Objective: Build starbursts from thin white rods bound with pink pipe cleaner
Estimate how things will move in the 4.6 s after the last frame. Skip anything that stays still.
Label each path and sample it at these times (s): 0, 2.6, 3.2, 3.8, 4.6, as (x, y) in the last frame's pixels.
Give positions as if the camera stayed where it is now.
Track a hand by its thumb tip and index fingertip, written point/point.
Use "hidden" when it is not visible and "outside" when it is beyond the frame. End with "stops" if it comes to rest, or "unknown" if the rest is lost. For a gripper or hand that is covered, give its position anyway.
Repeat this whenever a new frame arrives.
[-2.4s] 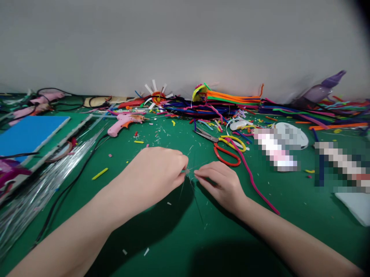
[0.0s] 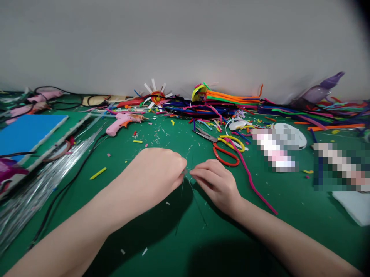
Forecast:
pink hot glue gun: (122, 120) (122, 120) (121, 118) (120, 113) (115, 101)
right hand: (197, 178)/(190, 175) (205, 191)/(206, 192) (217, 168)/(213, 174) (216, 165)/(212, 173) (232, 148)/(229, 142)

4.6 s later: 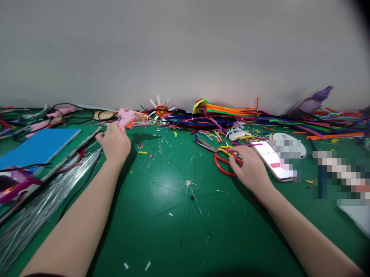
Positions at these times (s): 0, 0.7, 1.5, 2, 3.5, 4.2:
pink hot glue gun: (125, 118) (127, 118) (127, 119) (126, 119) (120, 116) (110, 110)
scissors with red and yellow handles: (220, 153) (220, 153) (221, 149) (225, 149) (181, 130) (181, 133)
left hand: (124, 129)/(119, 123) (124, 131)/(120, 125) (123, 131)/(120, 124) (122, 131)/(120, 124) (118, 129)/(117, 123) (112, 126)/(106, 118)
right hand: (231, 159)/(229, 153) (227, 158)/(226, 154) (225, 157)/(228, 151) (222, 156)/(234, 144) (184, 131)/(186, 129) (182, 136)/(186, 131)

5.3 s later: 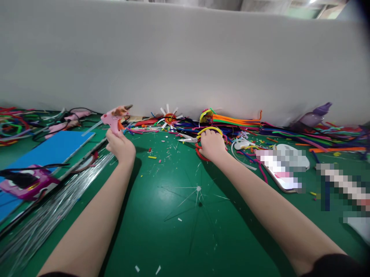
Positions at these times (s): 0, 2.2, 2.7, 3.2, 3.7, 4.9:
pink hot glue gun: (113, 118) (134, 117) (137, 117) (159, 132) (172, 155) (176, 161)
scissors with red and yellow handles: (199, 142) hidden (196, 141) (242, 160) (246, 175) (246, 174)
left hand: (119, 133)/(114, 127) (133, 132)/(131, 123) (137, 132)/(134, 123) (156, 148)/(150, 135) (170, 166)/(164, 156) (169, 169)/(169, 157)

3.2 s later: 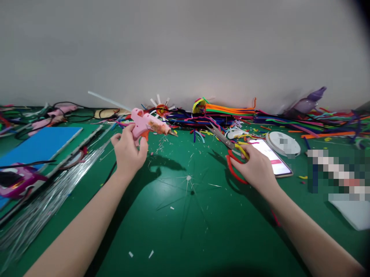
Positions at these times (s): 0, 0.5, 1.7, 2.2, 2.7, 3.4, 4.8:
pink hot glue gun: (146, 123) (159, 145) (163, 152) (164, 153) (162, 153) stops
scissors with red and yellow handles: (232, 148) (236, 163) stops
left hand: (143, 139)/(136, 126) (158, 157)/(150, 147) (157, 160)/(155, 147) (155, 160)/(155, 147) (154, 160)/(154, 149) (154, 161)/(151, 152) (157, 163)/(151, 150)
right hand: (231, 157)/(237, 150) (232, 170)/(239, 160) stops

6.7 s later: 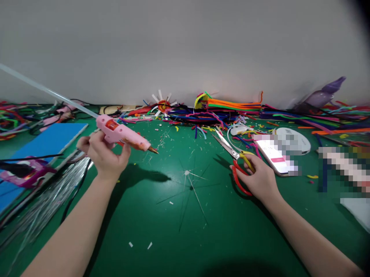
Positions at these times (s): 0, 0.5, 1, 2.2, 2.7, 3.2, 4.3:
pink hot glue gun: (119, 133) (117, 116) (131, 119) hidden (132, 125) stops
scissors with red and yellow handles: (238, 159) (237, 159) (236, 159) (236, 164) (231, 164) (240, 158) (218, 164)
left hand: (130, 145)/(109, 134) (124, 124)/(111, 117) (135, 126)/(126, 124) (158, 114)/(153, 100) (163, 153)/(165, 145) (170, 164)/(173, 163) (149, 153)/(154, 157)
right hand: (233, 168)/(240, 159) (233, 167)/(239, 159) (232, 167)/(239, 158) (233, 171)/(237, 164) (232, 173)/(236, 165) (231, 171)/(242, 159) (226, 179)/(218, 153)

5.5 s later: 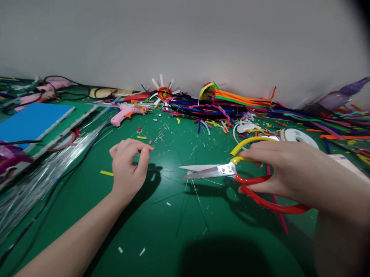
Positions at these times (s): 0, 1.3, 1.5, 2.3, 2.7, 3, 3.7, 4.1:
scissors with red and yellow handles: (234, 170) (235, 171) (235, 171) (235, 170) (235, 171) (235, 170) (237, 167) (260, 126)
left hand: (147, 149)/(153, 153) (146, 148)/(152, 153) (146, 148)/(152, 153) (146, 149)/(152, 153) (157, 157)/(162, 162) stops
right hand: (243, 177)/(244, 164) (243, 181)/(255, 171) (242, 183)/(255, 172) (242, 178)/(256, 174) (240, 181)/(259, 174) (241, 180)/(262, 176) (244, 180)/(263, 173) (257, 141)/(275, 138)

